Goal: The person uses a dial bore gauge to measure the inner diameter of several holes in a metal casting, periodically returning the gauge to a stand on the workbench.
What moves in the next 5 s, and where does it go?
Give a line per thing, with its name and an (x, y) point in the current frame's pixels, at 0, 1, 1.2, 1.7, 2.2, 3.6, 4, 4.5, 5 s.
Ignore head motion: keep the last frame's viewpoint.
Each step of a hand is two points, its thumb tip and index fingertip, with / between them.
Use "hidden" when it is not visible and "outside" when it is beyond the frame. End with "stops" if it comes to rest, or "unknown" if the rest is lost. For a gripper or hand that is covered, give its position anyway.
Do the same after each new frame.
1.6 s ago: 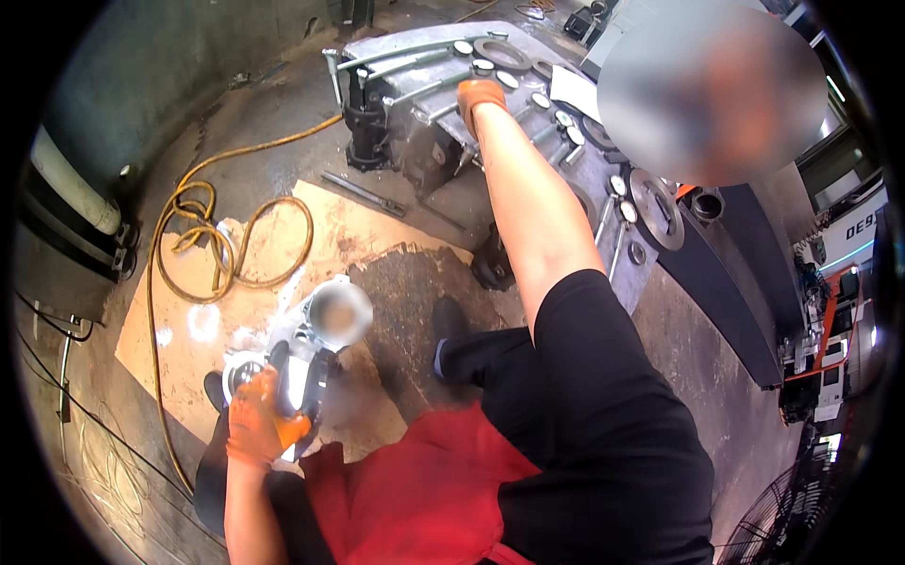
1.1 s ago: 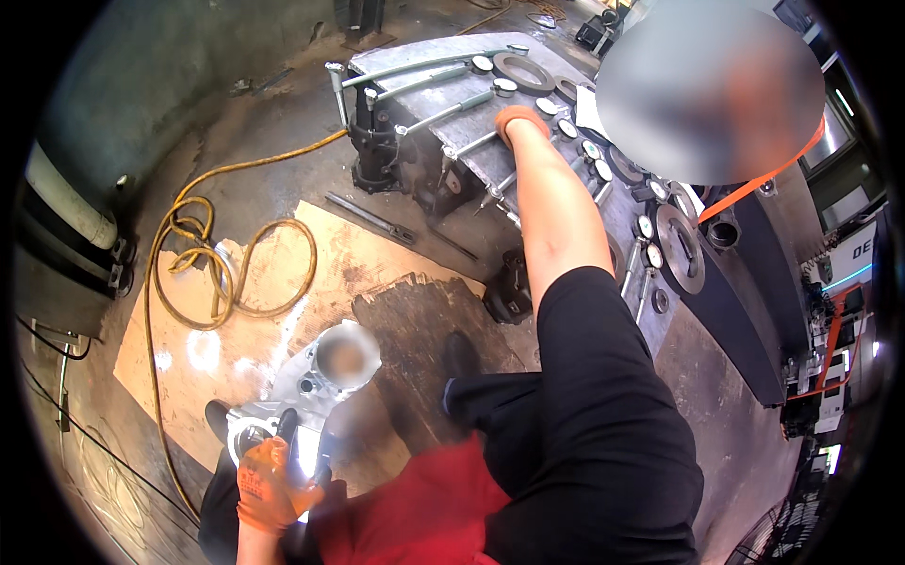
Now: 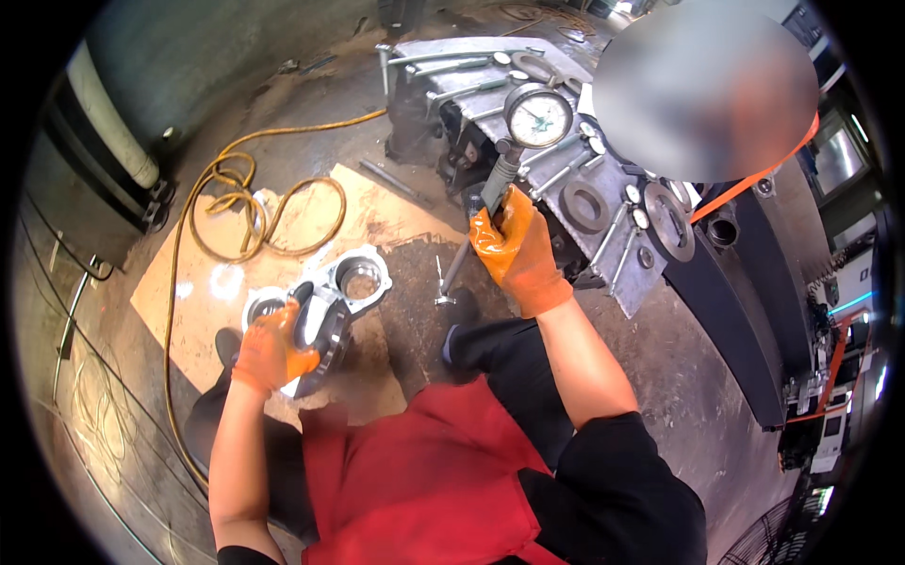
silver aluminium casting: (318, 322) (316, 318) (318, 321) (318, 320) (319, 322) (316, 331) (319, 317) (321, 303) (318, 310)
dial bore gauge with white dial: (495, 191) (372, 265) (372, 272) (360, 260) (358, 269) (343, 225) (522, 99) (507, 85) (507, 85)
left hand: (313, 351)/(289, 302) (305, 346)/(292, 297) (306, 347)/(294, 297) (305, 347)/(289, 295) (300, 346)/(286, 295) (299, 353)/(290, 303) (308, 355)/(292, 320) (300, 365)/(288, 323) (305, 365)/(291, 321)
right hand: (473, 216)/(478, 208) (370, 280)/(377, 264) (367, 284)/(373, 268) (360, 271)/(375, 261) (356, 272)/(371, 260) (334, 245)/(344, 229) (509, 98)/(513, 102) (532, 133)/(536, 130) (563, 148)/(569, 147)

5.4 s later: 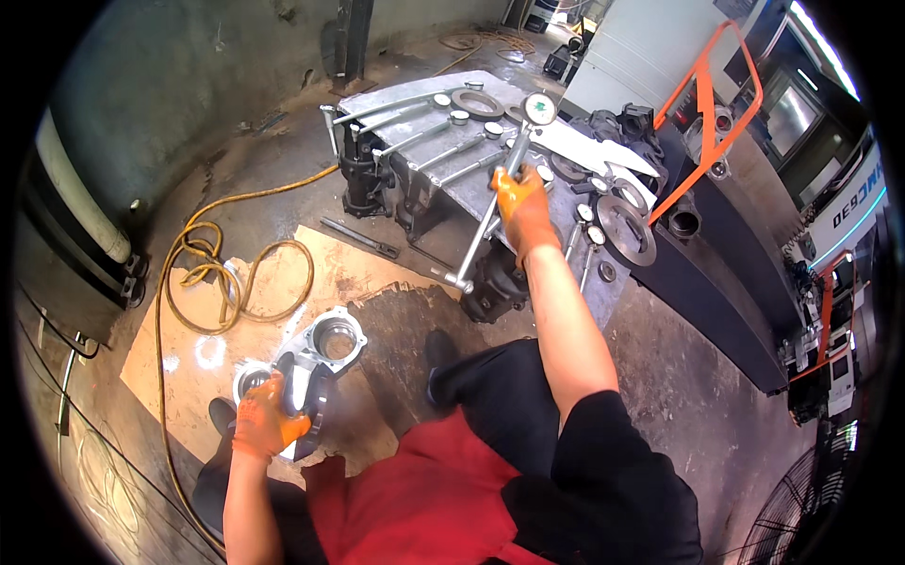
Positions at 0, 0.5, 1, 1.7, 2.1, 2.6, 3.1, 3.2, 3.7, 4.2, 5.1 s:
silver aluminium casting: (301, 381) (285, 387) (259, 395) (243, 404) (238, 405) (240, 401) (245, 402) (241, 392) (266, 377) (303, 353) (296, 346)
dial bore gauge with green-marked dial: (505, 184) (410, 303) (320, 344) (292, 385) (267, 373) (267, 374) (274, 373) (273, 369) (328, 268) (478, 193) (494, 182)
left hand: (304, 417)/(275, 374) (271, 393)/(232, 358) (225, 415)/(201, 399) (200, 405)/(202, 406) (211, 408)/(200, 400) (217, 419)/(204, 409) (211, 416)/(197, 411) (208, 413)/(198, 406) (229, 393)/(203, 376) (306, 351)/(260, 332) (309, 353)/(262, 336)
right hand: (495, 174)/(498, 179) (387, 311)/(385, 293) (312, 351)/(308, 342) (273, 401)/(272, 388) (255, 392)/(260, 384) (255, 402)/(258, 381) (257, 395)/(262, 388) (258, 393)/(261, 387) (309, 285)/(312, 273) (480, 202)/(479, 194) (521, 194)/(523, 196)

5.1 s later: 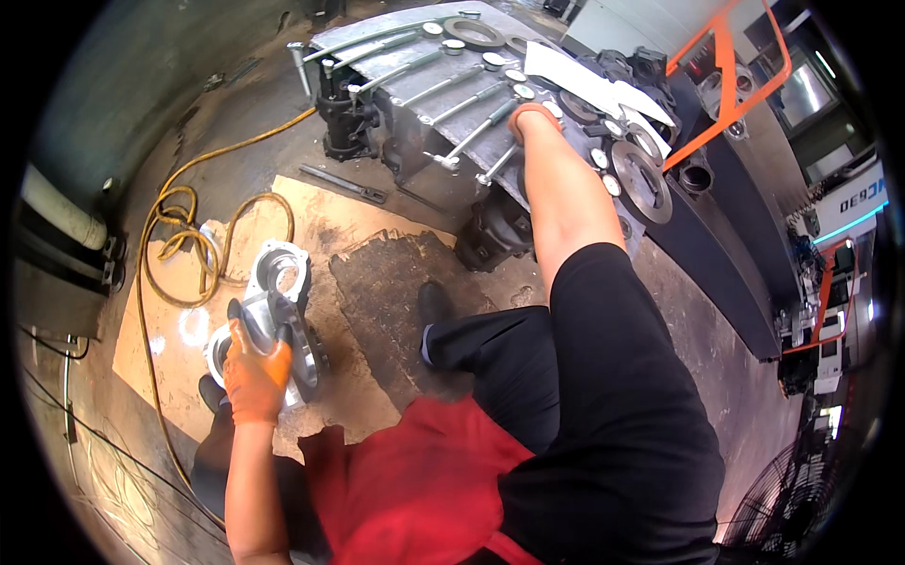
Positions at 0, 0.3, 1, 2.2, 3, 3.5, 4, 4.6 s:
silver aluminium casting: (269, 328) (264, 329) (259, 360) (258, 372) (260, 376) (256, 365) (256, 353) (271, 352)
dial bore gauge with grey handle: (515, 147) (536, 135) (224, 358) (226, 354) (215, 374) (221, 338) (316, 340) (424, 235)
left hand: (281, 335)/(232, 320) (284, 339)/(238, 321) (203, 371)/(187, 350) (218, 382)/(206, 359) (220, 386)/(213, 360) (208, 375)/(189, 357) (243, 369)/(213, 353) (253, 357)/(231, 329)
right hand: (520, 135)/(523, 136) (536, 102)/(538, 110) (234, 372)/(222, 315) (251, 354)/(237, 345) (238, 365)/(222, 349) (245, 346)/(233, 331) (328, 343)/(327, 285) (490, 216)/(457, 187)

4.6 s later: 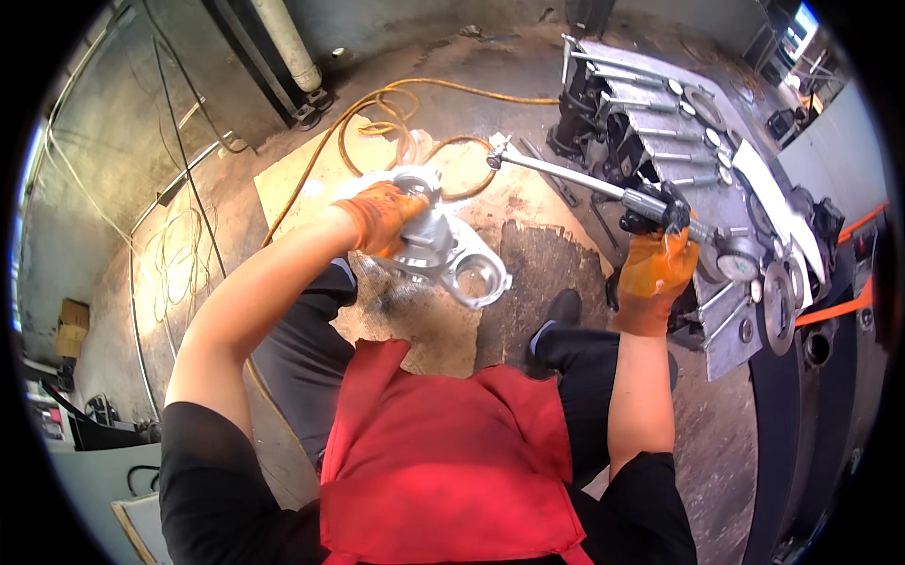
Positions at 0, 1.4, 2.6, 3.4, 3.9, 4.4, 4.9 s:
silver aluminium casting: (431, 240) (389, 225) (393, 238) (400, 242) (418, 239) (413, 222) (400, 219)
dial bore gauge with grey handle: (636, 202) (510, 232) (502, 225) (619, 187) (700, 220) (701, 212) (701, 212)
left hand: (415, 231)/(411, 202) (376, 229)/(361, 186) (362, 219)/(350, 185) (367, 242)/(367, 200) (433, 233)/(431, 192) (439, 248)/(433, 218) (345, 185)/(350, 171)
right hand: (681, 220)/(667, 193) (532, 220)/(521, 220) (499, 218)/(504, 215) (631, 189)/(630, 180) (699, 221)/(701, 216) (716, 190)/(723, 201) (530, 233)/(537, 214)

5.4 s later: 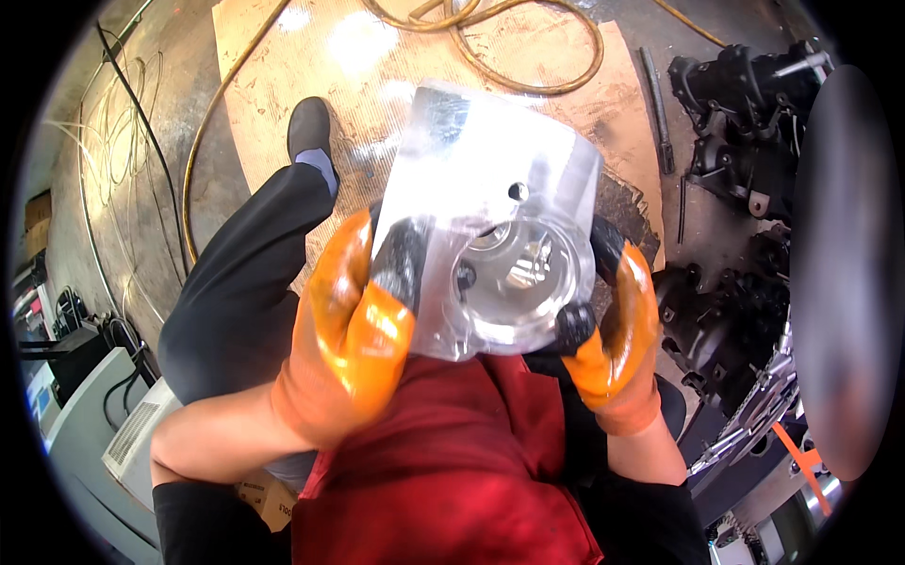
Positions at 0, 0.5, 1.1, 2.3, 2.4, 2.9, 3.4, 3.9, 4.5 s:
silver aluminium casting: (488, 226) (505, 218) (501, 231) (480, 235) (467, 230) (423, 223) outside hidden hidden
left hand: (401, 293)/(390, 215) (431, 271)/(436, 205) (415, 298)/(434, 210) (353, 85)/(388, 101) (325, 103)/(370, 112) (365, 195)/(377, 192) unknown
right hand: (562, 306)/(595, 241) (576, 305)/(618, 228) (609, 299)/(636, 226) (517, 371)/(537, 343) (496, 363)/(512, 340) (535, 415)/(534, 386) (593, 549)/(585, 538) (550, 564)/(533, 559) outside

